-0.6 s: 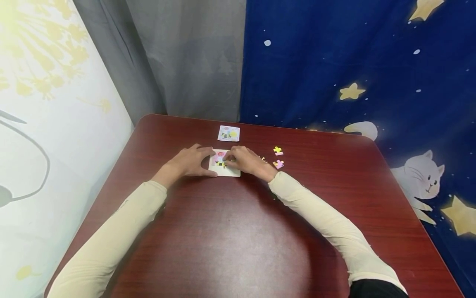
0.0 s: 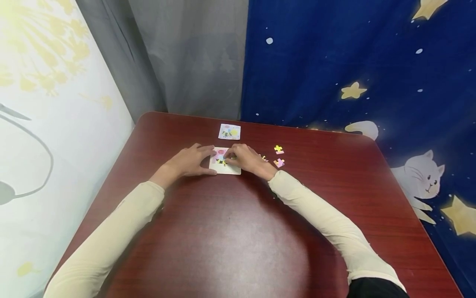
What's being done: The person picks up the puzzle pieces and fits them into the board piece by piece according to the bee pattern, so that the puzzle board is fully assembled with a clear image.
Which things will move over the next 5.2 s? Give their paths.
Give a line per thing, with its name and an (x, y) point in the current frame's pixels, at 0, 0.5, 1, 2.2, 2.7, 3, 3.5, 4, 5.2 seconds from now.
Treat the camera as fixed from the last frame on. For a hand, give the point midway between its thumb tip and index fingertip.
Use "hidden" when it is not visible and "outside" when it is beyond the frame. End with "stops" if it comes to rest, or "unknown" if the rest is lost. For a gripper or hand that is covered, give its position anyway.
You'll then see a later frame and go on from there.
yellow and pink puzzle piece: (279, 150) (279, 150) hidden (279, 149) (272, 150) (268, 151) (254, 152) (244, 155) (234, 160)
right hand: (220, 160) (235, 151) (256, 147) (272, 149) (267, 150) (263, 151) (251, 152) (239, 156) (229, 161)

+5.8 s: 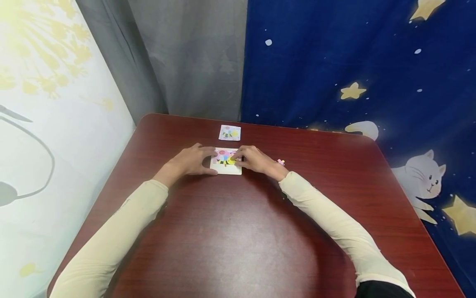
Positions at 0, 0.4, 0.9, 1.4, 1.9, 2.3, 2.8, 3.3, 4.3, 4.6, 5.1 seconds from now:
pink corner puzzle piece: (247, 160) (247, 160) (246, 160) (245, 158) (236, 160) (226, 164) (219, 164) stops
right hand: (229, 161) (237, 158) (242, 161) (241, 159) (231, 162) (222, 165) (214, 167) (211, 169) (245, 155) (257, 155) (259, 160)

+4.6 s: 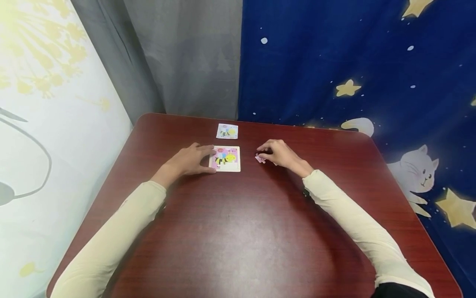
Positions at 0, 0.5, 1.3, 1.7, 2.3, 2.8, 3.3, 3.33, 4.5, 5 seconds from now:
pink edge puzzle piece: (260, 158) (259, 157) (253, 158) (247, 158) (234, 160) (227, 163) (224, 165) stops
right hand: (255, 153) (256, 158) (250, 158) (244, 157) (231, 159) (224, 162) (221, 165) stops

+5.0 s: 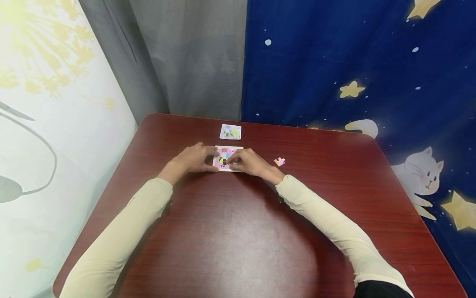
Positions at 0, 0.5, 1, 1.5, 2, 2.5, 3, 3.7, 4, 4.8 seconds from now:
pink and orange puzzle piece: (279, 161) (279, 161) (279, 162) (279, 162) (279, 162) (275, 161) (265, 161) (254, 160) (248, 160) (239, 164)
right hand: (224, 165) (237, 159) (247, 158) (264, 157) (279, 159) (273, 160) (260, 162) (249, 161) (244, 160) (234, 163)

